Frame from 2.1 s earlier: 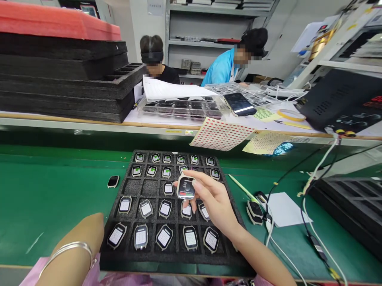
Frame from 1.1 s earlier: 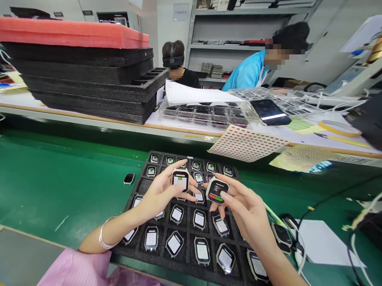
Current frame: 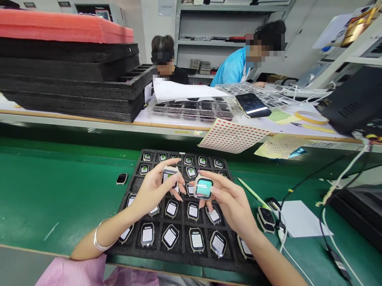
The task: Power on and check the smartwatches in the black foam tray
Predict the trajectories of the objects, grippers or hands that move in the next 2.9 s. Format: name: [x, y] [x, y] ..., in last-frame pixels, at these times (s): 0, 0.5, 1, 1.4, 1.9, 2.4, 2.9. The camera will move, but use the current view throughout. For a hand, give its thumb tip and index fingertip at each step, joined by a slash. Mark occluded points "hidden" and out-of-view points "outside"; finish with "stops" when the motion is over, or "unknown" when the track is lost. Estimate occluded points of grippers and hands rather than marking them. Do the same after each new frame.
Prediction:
silver square smartwatch: [170, 177] [174, 180] [168, 185] [159, 186] stops
silver square smartwatch: [204, 188] [201, 189] [227, 192] [228, 194] hidden hidden hidden
silver square smartwatch: [176, 189] [176, 189] [176, 189] [176, 189] [176, 189] [177, 189] [180, 164]
silver square smartwatch: hidden hidden [211, 192] [211, 192] [210, 191] [214, 183] [210, 178]
left hand: [179, 174]/[181, 158] [187, 189]/[182, 158] [176, 193]/[170, 163] [161, 190]/[161, 180] [180, 195]/[179, 188] [179, 196]/[181, 188] [178, 169]/[181, 159]
right hand: [210, 185]/[200, 172] [199, 204]/[198, 172] [224, 198]/[222, 186] [228, 199]/[222, 184] [210, 197]/[209, 187] [206, 192]/[208, 169] [213, 177]/[208, 165]

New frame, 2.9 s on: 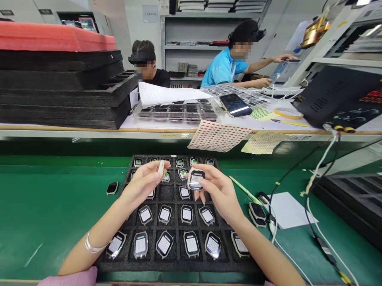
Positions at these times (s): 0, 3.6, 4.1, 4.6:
silver square smartwatch: [161, 168] hidden hidden [144, 191]

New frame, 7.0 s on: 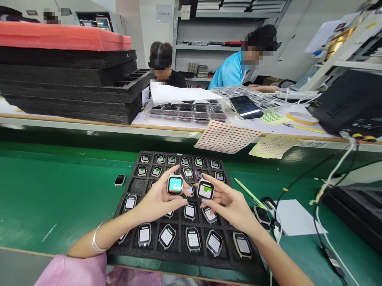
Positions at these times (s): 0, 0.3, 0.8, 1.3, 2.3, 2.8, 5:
silver square smartwatch: [189, 191] [189, 191] [187, 190] [188, 190] [195, 166] [198, 171] hidden
silver square smartwatch: [130, 202] [130, 202] [131, 200] [132, 199] [158, 165] [171, 173] hidden
left hand: [186, 198]/[180, 165] [181, 192]/[181, 175] [163, 197]/[168, 187] [130, 207]/[136, 197] [161, 178]/[164, 156] [175, 182]/[178, 162] unknown
right hand: [204, 198]/[201, 173] [208, 194]/[204, 182] [189, 195]/[185, 185] [193, 190]/[189, 182] [192, 177]/[197, 160] [198, 169]/[194, 162] unknown

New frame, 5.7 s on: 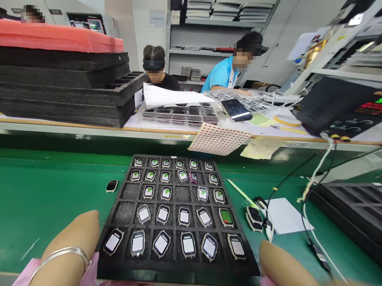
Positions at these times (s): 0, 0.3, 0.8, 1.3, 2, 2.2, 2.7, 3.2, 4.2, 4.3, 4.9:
silver square smartwatch: hidden [199, 176] [196, 181] [190, 182] [191, 185] [189, 187] [186, 185] [186, 187] [185, 188] [185, 188] hidden
silver square smartwatch: hidden hidden [167, 189] [164, 185] [162, 186] [160, 186] [161, 184] [154, 192] hidden hidden hidden
silver square smartwatch: [163, 214] [163, 214] [163, 214] [163, 214] [163, 214] [163, 214] [163, 214] [163, 214] [161, 209] [161, 210] [171, 196]

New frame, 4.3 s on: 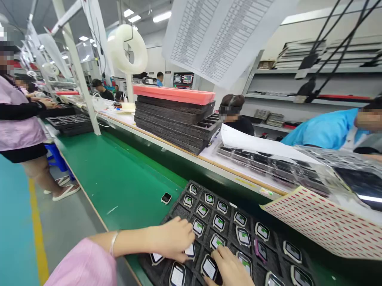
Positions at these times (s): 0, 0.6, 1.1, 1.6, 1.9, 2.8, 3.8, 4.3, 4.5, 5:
silver square smartwatch: [189, 250] [191, 250] [223, 203] [235, 234] [235, 235] [247, 257] hidden hidden hidden [235, 246]
silver square smartwatch: [209, 269] [238, 261] [276, 250] [289, 265] [292, 269] hidden hidden hidden [318, 276] [286, 270]
left hand: [186, 259]/[187, 240] [195, 269]/[192, 241] [239, 223]/[229, 198] [240, 244]/[243, 223] [244, 233]/[245, 221] [255, 255]/[259, 241] unknown

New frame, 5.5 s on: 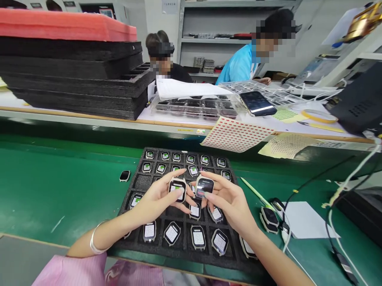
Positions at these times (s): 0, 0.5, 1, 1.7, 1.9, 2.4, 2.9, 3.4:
silver square smartwatch: [177, 190] [176, 188] [173, 187] [162, 198] [155, 202] [154, 206] stops
silver square smartwatch: [204, 188] [204, 192] [202, 192] [178, 198] [175, 204] hidden hidden hidden
silver square smartwatch: [195, 211] [195, 211] [195, 211] [195, 211] [195, 211] [195, 211] [197, 213] [191, 188]
silver square smartwatch: [215, 214] [215, 214] [215, 214] [215, 213] [214, 213] [214, 213] [233, 205] [220, 197]
left hand: [184, 189]/[188, 169] [187, 197]/[185, 166] [184, 189]/[185, 168] [170, 207]/[167, 177] [161, 209]/[162, 196] [183, 214]/[184, 206] [193, 218]/[197, 211] [195, 200]/[193, 182]
right hand: [204, 192]/[201, 172] [206, 194]/[201, 176] [204, 200]/[199, 175] [178, 207]/[174, 188] [181, 214]/[174, 198] [222, 222]/[210, 206] [231, 217]/[221, 189] [215, 209]/[212, 182]

